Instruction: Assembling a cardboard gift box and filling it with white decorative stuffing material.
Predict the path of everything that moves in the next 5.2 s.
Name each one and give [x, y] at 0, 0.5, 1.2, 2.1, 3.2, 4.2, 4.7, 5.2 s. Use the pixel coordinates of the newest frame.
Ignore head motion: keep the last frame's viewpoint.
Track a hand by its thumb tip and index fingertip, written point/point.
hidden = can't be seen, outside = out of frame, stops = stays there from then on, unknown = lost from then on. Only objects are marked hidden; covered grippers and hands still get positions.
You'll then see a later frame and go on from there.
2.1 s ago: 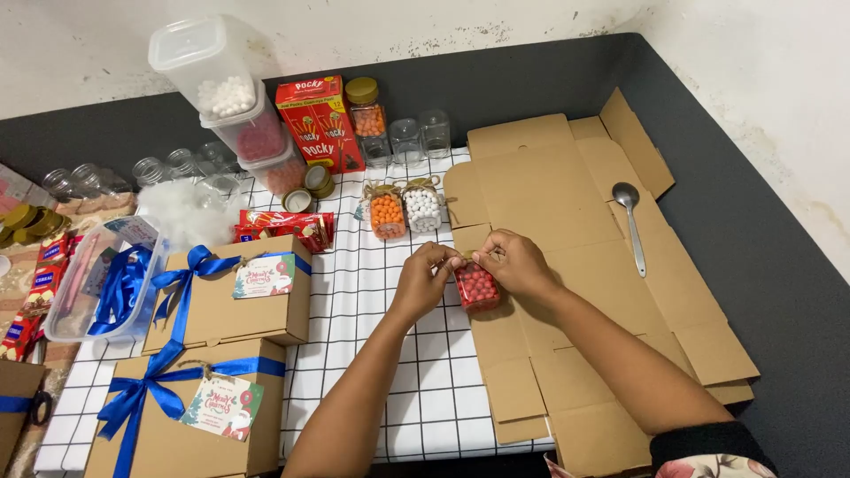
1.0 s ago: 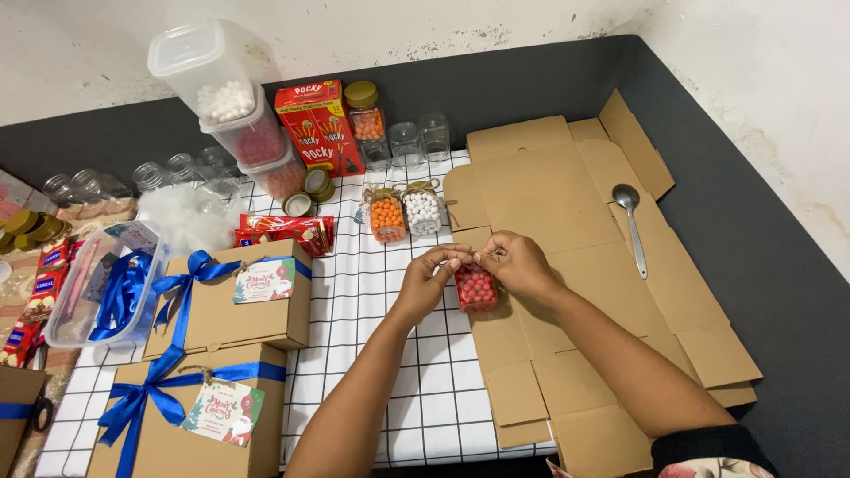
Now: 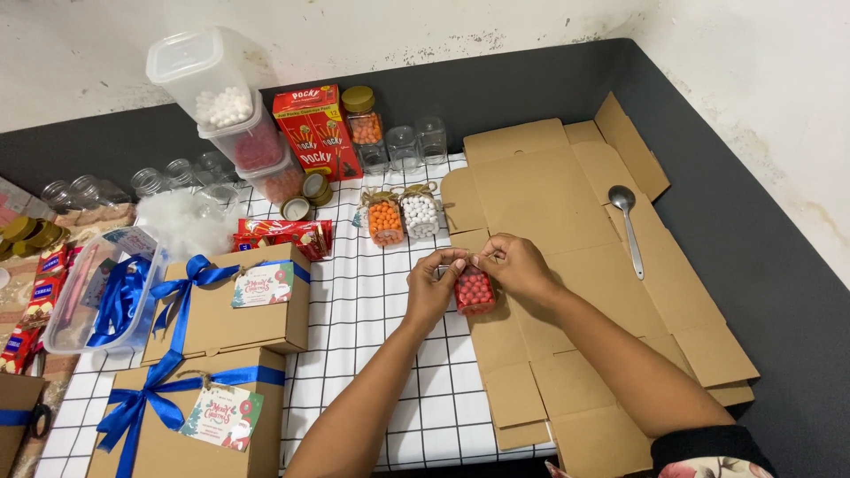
left hand: [464, 260]/[467, 255] [461, 257]/[463, 255] [465, 264]/[446, 242] [460, 258]/[464, 257] [458, 256]/[460, 256] [444, 259]/[444, 260] [441, 259]/[442, 259] [455, 268]/[459, 259]
right hand: [477, 265]/[483, 265] [489, 256]/[487, 254] [461, 250]/[459, 253] [466, 264]/[464, 255] [468, 272]/[469, 266] [481, 275]/[484, 268] [489, 277]/[487, 270] [487, 280]/[478, 263]

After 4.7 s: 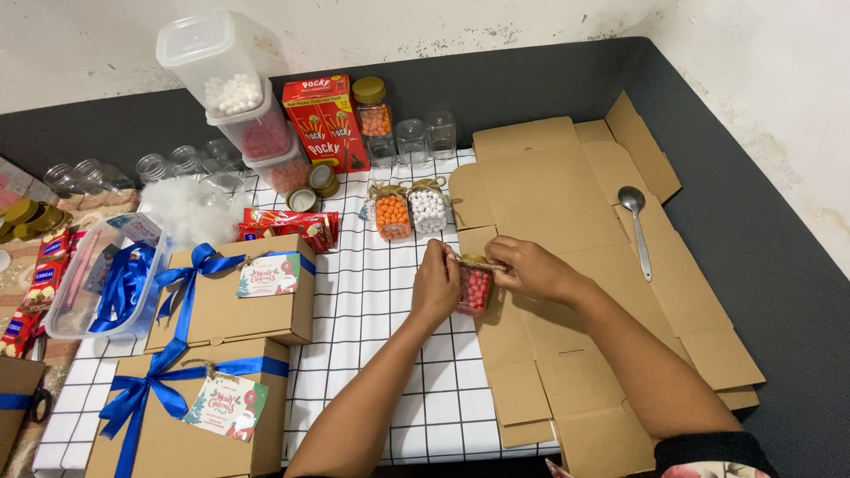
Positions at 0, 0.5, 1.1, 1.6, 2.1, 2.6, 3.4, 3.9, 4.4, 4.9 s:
left hand: [449, 256]/[450, 256] [463, 265]/[467, 256] [455, 259]/[452, 262] [452, 259]/[449, 266] [457, 256]/[454, 258] [453, 258]/[454, 250] [476, 278]/[476, 271] [472, 269]/[474, 258] [465, 263]/[465, 249] [468, 266]/[468, 256]
right hand: [497, 275]/[495, 268] [496, 278]/[486, 261] [501, 267]/[489, 265] [510, 267]/[483, 254] [493, 266]/[484, 253] [478, 263]/[479, 264] [478, 260]/[476, 258] stops

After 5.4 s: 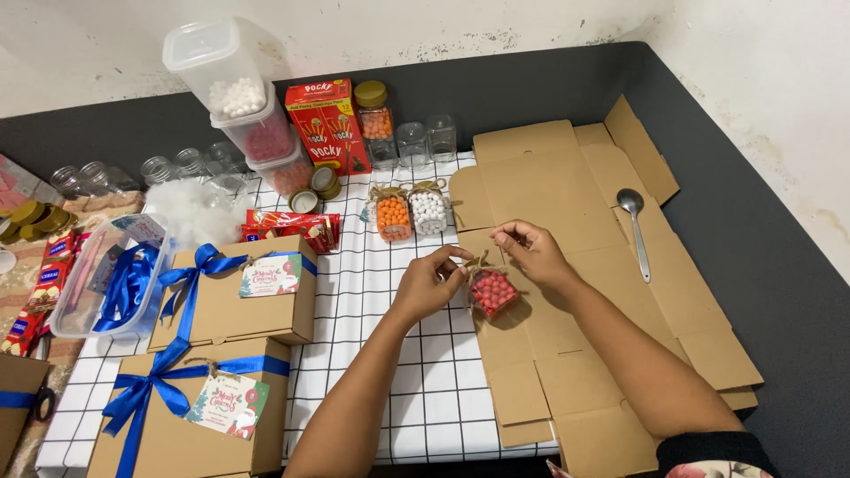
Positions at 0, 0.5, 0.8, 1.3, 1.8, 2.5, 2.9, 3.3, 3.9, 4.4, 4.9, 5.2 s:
small jar of red candies with gold lid and twine: [491, 289] [489, 288] [485, 289] [466, 265] [341, 221] [365, 229] [367, 229] [368, 228] [374, 225] [368, 229] stops
metal spoon: [636, 230] [636, 230] [636, 230] [636, 230] [636, 230] [636, 230] [636, 230] [636, 230] [636, 230] [633, 225] [576, 215] [499, 178]
left hand: [462, 273]/[469, 261] [488, 302]/[471, 253] [487, 325]/[478, 257] [467, 299]/[455, 227] [356, 243]/[329, 199] [376, 253]/[342, 201] [379, 250]/[342, 203] [377, 245]/[333, 204] [388, 240]/[373, 201] [437, 260]/[449, 246] [453, 279]/[465, 272] [430, 263]/[438, 258]
right hand: [494, 239]/[490, 241] [490, 275]/[484, 243] [490, 303]/[475, 258] [472, 287]/[480, 230] [493, 247]/[488, 230] [491, 247]/[484, 242] [488, 249]/[481, 245] [486, 253]/[481, 249] [508, 233]/[501, 227] [621, 242]/[629, 219] [587, 225]/[583, 206] [512, 183]/[504, 174]

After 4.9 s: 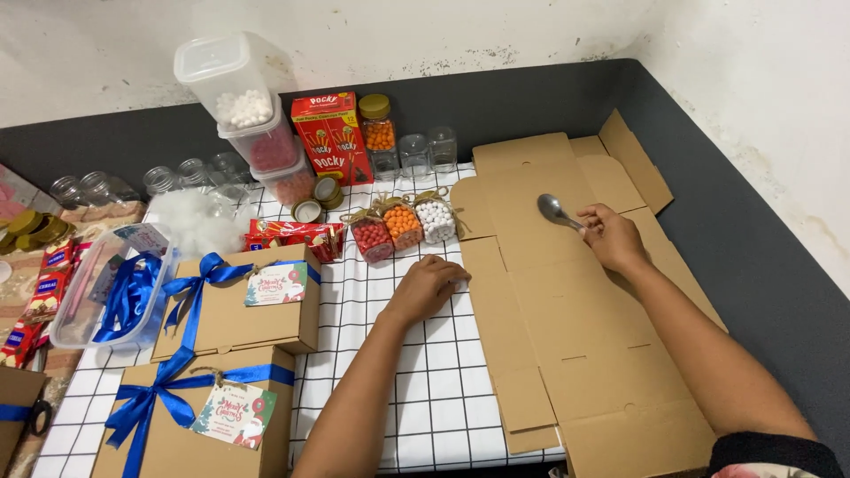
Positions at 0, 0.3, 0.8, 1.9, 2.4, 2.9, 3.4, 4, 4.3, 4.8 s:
metal spoon: [575, 223] [500, 187] [414, 188] [391, 196] stops
foldable brown cardboard box blank: [574, 299] [574, 299] [574, 299] [574, 299] [581, 289] [565, 287] [557, 298] [561, 285] stops
left hand: [456, 286]/[467, 279] [433, 271]/[441, 265] [417, 271]/[415, 260] [437, 274]/[439, 262] [480, 287]/[471, 263] [475, 291]/[470, 242] [465, 288]/[459, 252] [472, 285]/[469, 253] [466, 287]/[464, 264] [482, 276]/[485, 255]
right hand: [585, 233]/[581, 215] [512, 192]/[504, 183] [443, 190]/[427, 185] [507, 193]/[500, 185] [642, 273]/[646, 248] [636, 278]/[637, 257] [647, 288]/[662, 242] [652, 258]/[660, 228] [641, 331]/[623, 298] outside/[596, 398]

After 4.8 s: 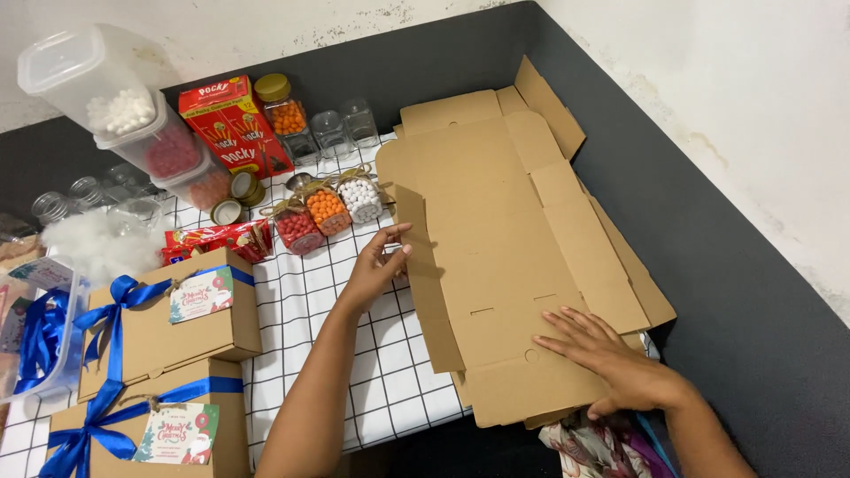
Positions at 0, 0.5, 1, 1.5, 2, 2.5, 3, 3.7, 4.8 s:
left hand: [409, 248]/[411, 226] [406, 264]/[413, 247] [406, 270]/[407, 244] [407, 270]/[413, 246] [407, 271]/[412, 244] [416, 268]/[417, 236] [399, 348]/[435, 294] [439, 329]/[441, 314] [453, 319]/[460, 309]
right hand: [589, 423]/[535, 340] [586, 371]/[558, 359] [556, 244]/[564, 237] [518, 226]/[524, 220] [516, 222]/[520, 208] [573, 331]/[558, 314] [591, 430]/[555, 390] [635, 299]/[613, 280] [574, 290]/[576, 285]

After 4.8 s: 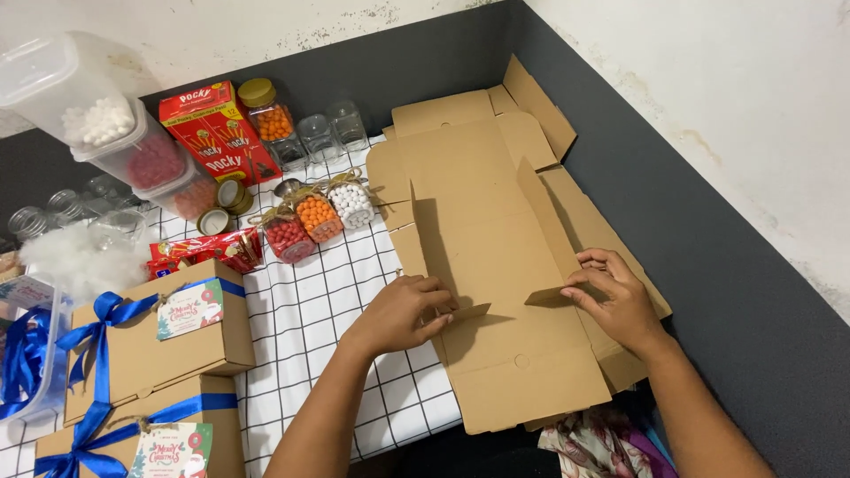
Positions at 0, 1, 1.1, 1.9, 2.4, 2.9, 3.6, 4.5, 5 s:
left hand: [447, 321]/[454, 310] [447, 320]/[456, 308] [448, 320]/[456, 308] [455, 326]/[431, 241] [453, 317]/[459, 305] [454, 317]/[455, 309] [450, 325]/[453, 309] [316, 226]/[317, 214] [108, 192]/[116, 185]
right hand: [567, 287]/[569, 282] [603, 373]/[576, 281] [605, 368]/[577, 280] [575, 272]/[564, 252] [558, 297]/[555, 290] [563, 296]/[560, 296] [568, 298]/[557, 292] [566, 172]/[560, 174] [556, 184]/[553, 185]

